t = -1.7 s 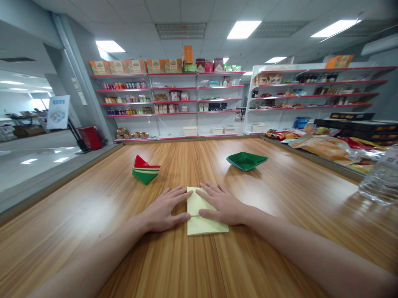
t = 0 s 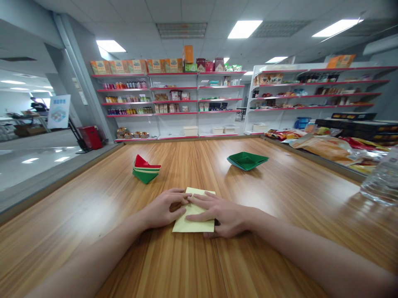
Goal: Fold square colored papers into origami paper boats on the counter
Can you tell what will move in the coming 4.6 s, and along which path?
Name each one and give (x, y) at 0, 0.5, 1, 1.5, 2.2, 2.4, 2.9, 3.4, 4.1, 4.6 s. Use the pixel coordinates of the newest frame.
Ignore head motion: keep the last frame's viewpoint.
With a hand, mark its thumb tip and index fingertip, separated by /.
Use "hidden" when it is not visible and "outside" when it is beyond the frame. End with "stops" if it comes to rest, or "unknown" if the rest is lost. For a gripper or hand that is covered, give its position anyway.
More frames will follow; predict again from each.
pale yellow origami paper: (196, 210) (195, 207) (198, 204) (193, 205) (194, 195) (192, 187) (188, 200) (182, 218) (187, 222) (193, 226)
left hand: (187, 210)/(190, 210) (189, 204)/(200, 191) (191, 211)/(198, 197) (193, 227)/(196, 201) (183, 198)/(181, 206) (179, 190)/(177, 198) (179, 196)/(184, 195) (174, 199)/(183, 202) (185, 214)/(193, 212) (189, 219)/(202, 201)
right hand: (207, 236)/(186, 220) (201, 199)/(201, 199) (195, 232)/(182, 207) (204, 208)/(194, 197) (205, 196)/(214, 173) (204, 197)/(209, 179) (214, 192)/(200, 192) (204, 224)/(195, 210) (201, 208)/(199, 211) (200, 203)/(207, 173)

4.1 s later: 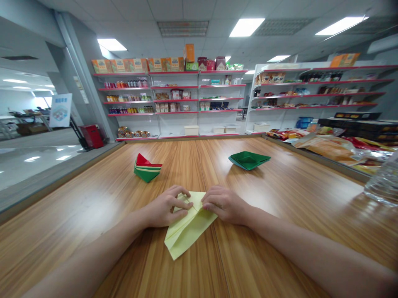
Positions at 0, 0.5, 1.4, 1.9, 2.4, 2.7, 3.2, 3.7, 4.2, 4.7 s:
pale yellow origami paper: (190, 221) (196, 225) (199, 225) (197, 201) (197, 202) (197, 202) (196, 200) (184, 184) (194, 202) (192, 211)
left hand: (188, 213)/(196, 210) (192, 217)/(205, 199) (185, 214)/(203, 210) (179, 201)/(192, 197) (183, 202)/(192, 199) (186, 202)/(193, 199) (188, 235)/(200, 201) (177, 181)/(180, 179) (183, 196)/(186, 185) (187, 207)/(191, 187)
right hand: (204, 207)/(202, 209) (202, 201)/(209, 172) (207, 200)/(211, 175) (203, 198)/(206, 183) (211, 192)/(201, 186) (208, 197)/(200, 195) (208, 196)/(205, 198) (207, 190)/(208, 196) (208, 196)/(208, 200) (204, 208)/(191, 197)

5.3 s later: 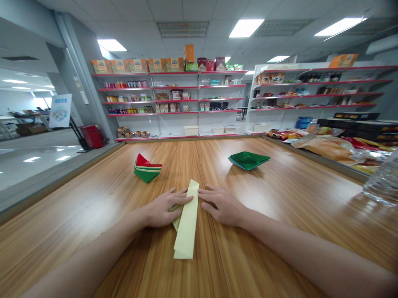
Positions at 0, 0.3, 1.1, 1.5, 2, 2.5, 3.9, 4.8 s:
pale yellow origami paper: (187, 220) (189, 219) (189, 207) (189, 204) (199, 213) (202, 216) (197, 192) (199, 190)
left hand: (185, 211)/(197, 197) (187, 210)/(198, 197) (183, 199)/(189, 187) (188, 195)/(195, 185) (191, 205)/(205, 190) (195, 214)/(203, 196) (184, 184)/(183, 190) (197, 206)/(190, 197)
right hand: (203, 205)/(193, 199) (205, 203)/(195, 196) (202, 212)/(190, 205) (201, 214)/(193, 195) (203, 207)/(199, 202) (203, 210)/(199, 208) (213, 184)/(211, 196) (205, 204)/(209, 199)

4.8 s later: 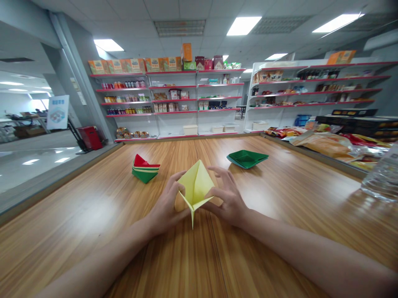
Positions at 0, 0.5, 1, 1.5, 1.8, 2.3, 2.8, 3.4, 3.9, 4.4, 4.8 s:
pale yellow origami paper: (195, 190) (196, 194) (198, 193) (199, 197) (200, 196) (193, 188) (197, 209) (193, 211) (192, 210) (188, 203) (195, 200)
left hand: (194, 206)/(186, 197) (193, 207)/(191, 198) (192, 204)/(196, 206) (194, 211)/(198, 214) (197, 217)/(210, 216) (189, 203)/(193, 208) (192, 213)/(196, 213) (187, 210)/(198, 202) (185, 207)/(194, 188) (181, 188)/(186, 183) (187, 197)/(198, 190)
right hand: (202, 204)/(206, 199) (204, 207)/(205, 209) (205, 203)/(204, 206) (207, 208)/(206, 209) (205, 208)/(212, 214) (209, 207)/(196, 203) (209, 191)/(207, 183) (202, 209)/(195, 213) (202, 210)/(194, 213) (203, 217)/(191, 213) (202, 201)/(198, 202)

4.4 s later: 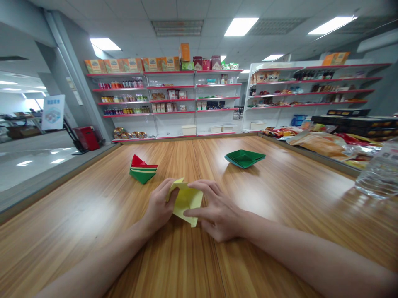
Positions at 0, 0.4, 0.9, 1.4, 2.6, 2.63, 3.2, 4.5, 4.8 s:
pale yellow origami paper: (186, 203) (193, 200) (194, 198) (189, 196) (190, 212) (190, 212) (190, 215) (196, 201) (195, 207)
left hand: (179, 188)/(184, 183) (184, 197)/(196, 190) (185, 202)/(194, 191) (188, 208)/(197, 199) (185, 194)/(187, 182) (185, 194)/(187, 181) (185, 200)/(188, 192) (187, 194)/(179, 201) (190, 194)/(186, 180)
right hand: (201, 217)/(188, 213) (199, 200)/(195, 202) (202, 203)/(197, 198) (202, 205)/(192, 206) (200, 197)/(196, 197) (200, 197)/(196, 195) (194, 214)/(185, 195) (200, 191)/(200, 182) (198, 198)/(198, 186)

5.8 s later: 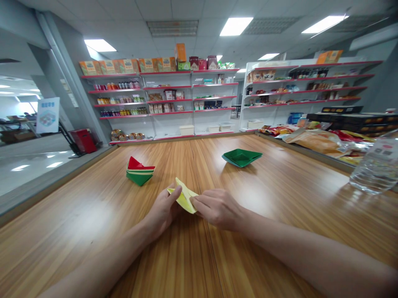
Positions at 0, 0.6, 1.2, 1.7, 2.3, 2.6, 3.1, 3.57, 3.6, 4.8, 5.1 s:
pale yellow origami paper: (185, 197) (186, 205) (187, 202) (185, 199) (200, 206) (196, 209) (192, 203) (191, 195) (191, 195) (191, 202) (191, 206)
left hand: (183, 187)/(188, 191) (188, 198)/(188, 195) (190, 201)/(195, 197) (181, 186)/(182, 178) (201, 211)/(203, 188) (198, 214)/(203, 193) (186, 196)/(193, 188) (184, 198)/(195, 195) (184, 199)/(195, 196) (189, 204)/(190, 186) (187, 203)/(187, 190)
right hand: (197, 207)/(196, 210) (195, 214)/(183, 217) (194, 200)/(202, 203) (193, 201)/(191, 200) (198, 195)/(195, 186) (197, 206)/(190, 189) (198, 193)/(196, 193) (196, 202)/(192, 179) (196, 203)/(193, 179) (194, 208)/(192, 186) (195, 205)/(194, 189)

